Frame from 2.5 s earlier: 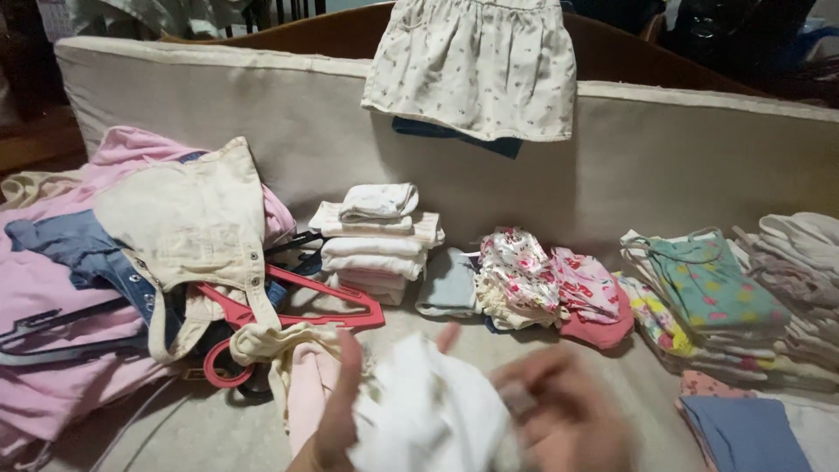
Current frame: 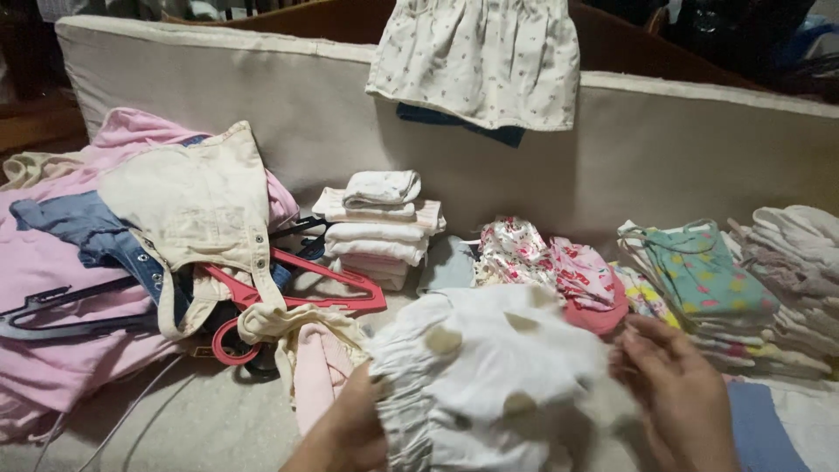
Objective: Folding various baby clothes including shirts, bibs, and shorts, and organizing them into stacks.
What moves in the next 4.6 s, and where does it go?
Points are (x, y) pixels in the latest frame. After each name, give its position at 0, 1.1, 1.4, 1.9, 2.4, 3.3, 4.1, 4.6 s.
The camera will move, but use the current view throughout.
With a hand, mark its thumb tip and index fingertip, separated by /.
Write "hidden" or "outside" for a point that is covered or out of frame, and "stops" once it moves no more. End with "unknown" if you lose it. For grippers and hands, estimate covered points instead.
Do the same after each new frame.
white baby garment with olive polka dots: (485, 380) (469, 399) (454, 360) (478, 194) (543, 368) (513, 419) (506, 423) (513, 418)
right hand: (630, 343)/(626, 324) (496, 316)/(491, 303) (560, 289)/(576, 314) (613, 320)/(591, 291) (648, 320)/(656, 323) unknown

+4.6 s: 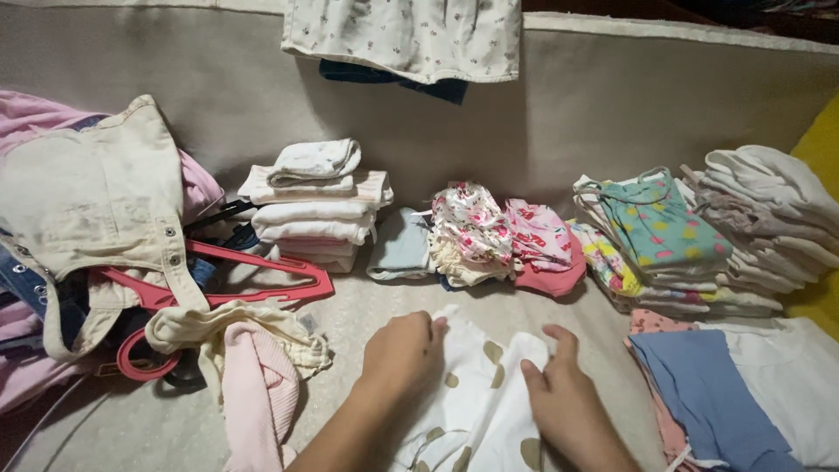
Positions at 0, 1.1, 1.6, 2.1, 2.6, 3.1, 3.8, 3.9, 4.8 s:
white baby garment with olive polka dots: (472, 397) (473, 407) (458, 406) (466, 300) (428, 382) (430, 363) (435, 363) (436, 360) (428, 365)
left hand: (443, 320)/(429, 343) (438, 441)/(435, 381) (426, 365)/(388, 369) (405, 318)/(403, 278) (361, 449)/(399, 425) (381, 343)/(364, 342) (443, 400)/(422, 340) (438, 391)/(424, 337) (458, 427)/(454, 363)
right hand: (524, 361)/(552, 331) (542, 402)/(533, 353) (511, 380)/(534, 396) (542, 308)/(544, 265) (513, 449)/(487, 425) (492, 350)/(506, 362) (474, 400)/(484, 339) (502, 386)/(512, 343) (486, 406)/(486, 356)

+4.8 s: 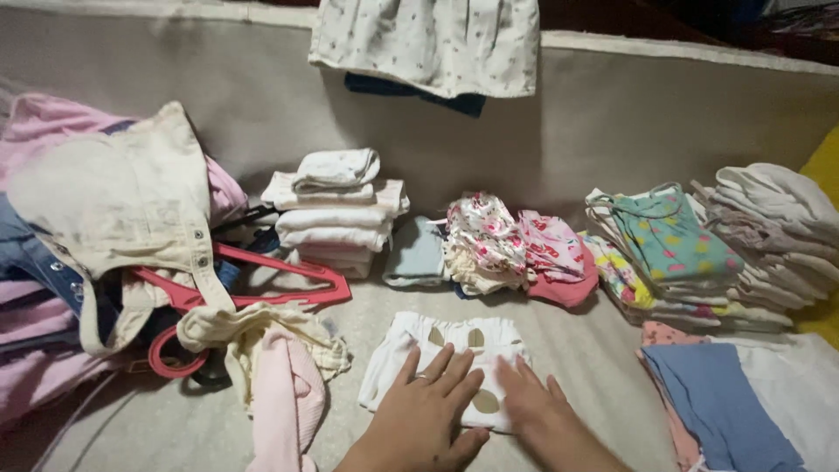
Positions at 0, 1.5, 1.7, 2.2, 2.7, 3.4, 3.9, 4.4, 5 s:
white baby garment with olive polka dots: (452, 367) (578, 353) (551, 354) (579, 341) (579, 357) stops
light pink baby bib: (286, 399) (286, 399) (286, 399) (286, 399) (272, 377) (413, 287) (413, 419) (421, 423) (414, 399)
left hand: (480, 429)/(475, 367) (614, 400)/(596, 346) (566, 358)/(567, 323) (259, 302)/(272, 267) (257, 361)/(233, 357) (371, 270)/(374, 251) (340, 355)/(343, 350) (334, 345)/(340, 332) (356, 293)/(361, 296)
right hand: (504, 411)/(503, 362) (612, 370)/(631, 317) (555, 353)/(564, 309) (532, 377)/(543, 338) (309, 365)/(324, 363) (479, 308)/(483, 273) (495, 364)/(497, 357) (483, 342)/(479, 323) (493, 304)/(493, 303)

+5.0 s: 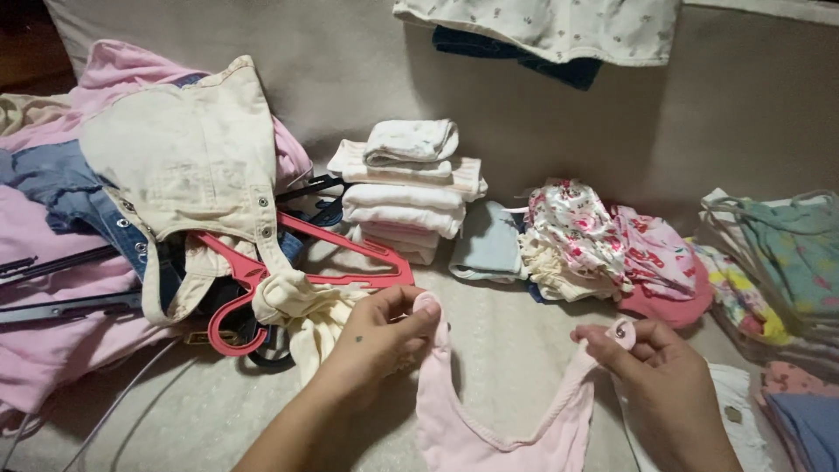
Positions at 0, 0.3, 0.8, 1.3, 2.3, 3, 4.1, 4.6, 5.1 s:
light pink baby bib: (502, 452) (505, 460) (501, 454) (504, 447) (506, 452) (499, 456) (501, 454) outside outside
left hand: (434, 307)/(436, 309) (443, 317)/(438, 299) (477, 347)/(476, 337) (500, 403)/(495, 384) (496, 385)/(511, 370) (446, 383)/(447, 354) (490, 467)/(477, 388) outside/(481, 432) outside
right hand: (599, 336)/(596, 333) (575, 339)/(569, 337) (547, 352)/(541, 350) (525, 391)/(516, 383) (506, 393)/(512, 397) (571, 405)/(565, 383) outside/(541, 396) outside/(566, 449) outside

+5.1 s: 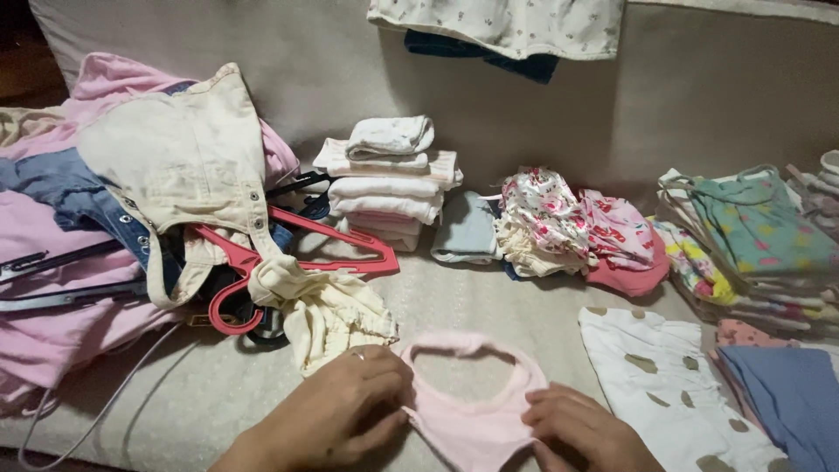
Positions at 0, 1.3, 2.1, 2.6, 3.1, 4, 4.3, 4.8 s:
light pink baby bib: (472, 422) (468, 377) (481, 389) (493, 388) (493, 408) (473, 391) (475, 377) (469, 372)
left hand: (399, 420)/(402, 404) (445, 362)/(439, 332) (468, 421)/(461, 358) (475, 370)/(462, 342) (482, 414)/(481, 395) (426, 432)/(436, 419) (452, 400)/(443, 373) (445, 368)/(439, 350)
right hand: (536, 445)/(540, 436) (508, 359)/(514, 352) (458, 396)/(474, 340) (521, 386)/(542, 357) (530, 399)/(531, 379) (507, 448)/(494, 435) (493, 364)/(493, 370) (489, 340)/(505, 311)

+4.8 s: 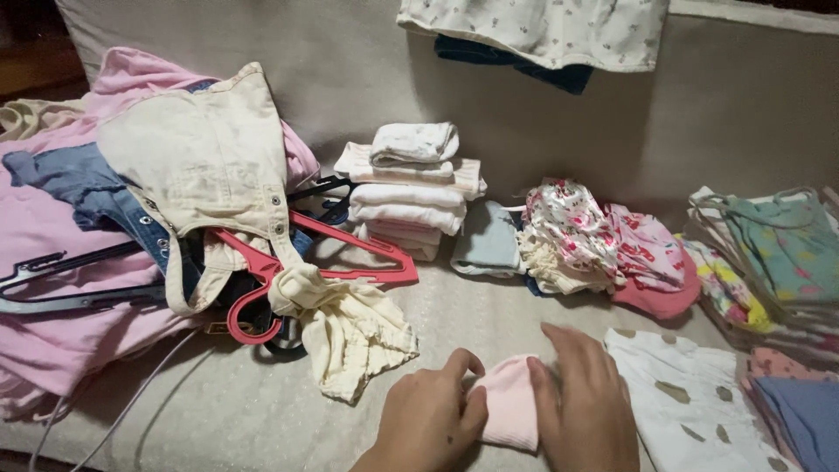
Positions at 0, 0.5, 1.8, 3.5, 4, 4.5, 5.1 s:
light pink baby bib: (509, 403) (497, 398) (496, 226) (510, 225) stops
cream baby shorts: (351, 330) (351, 330) (351, 330) (503, 356) (529, 361) (573, 353) (544, 321)
left hand: (480, 395)/(472, 374) (481, 397)/(465, 369) (472, 342)/(469, 329) (478, 317)/(476, 307) (455, 307)/(493, 306) (527, 417)/(485, 408) (513, 359)/(503, 360)
right hand: (527, 367)/(542, 335) (498, 400)/(499, 349) (519, 233)/(519, 215) (523, 371)/(524, 326) unknown

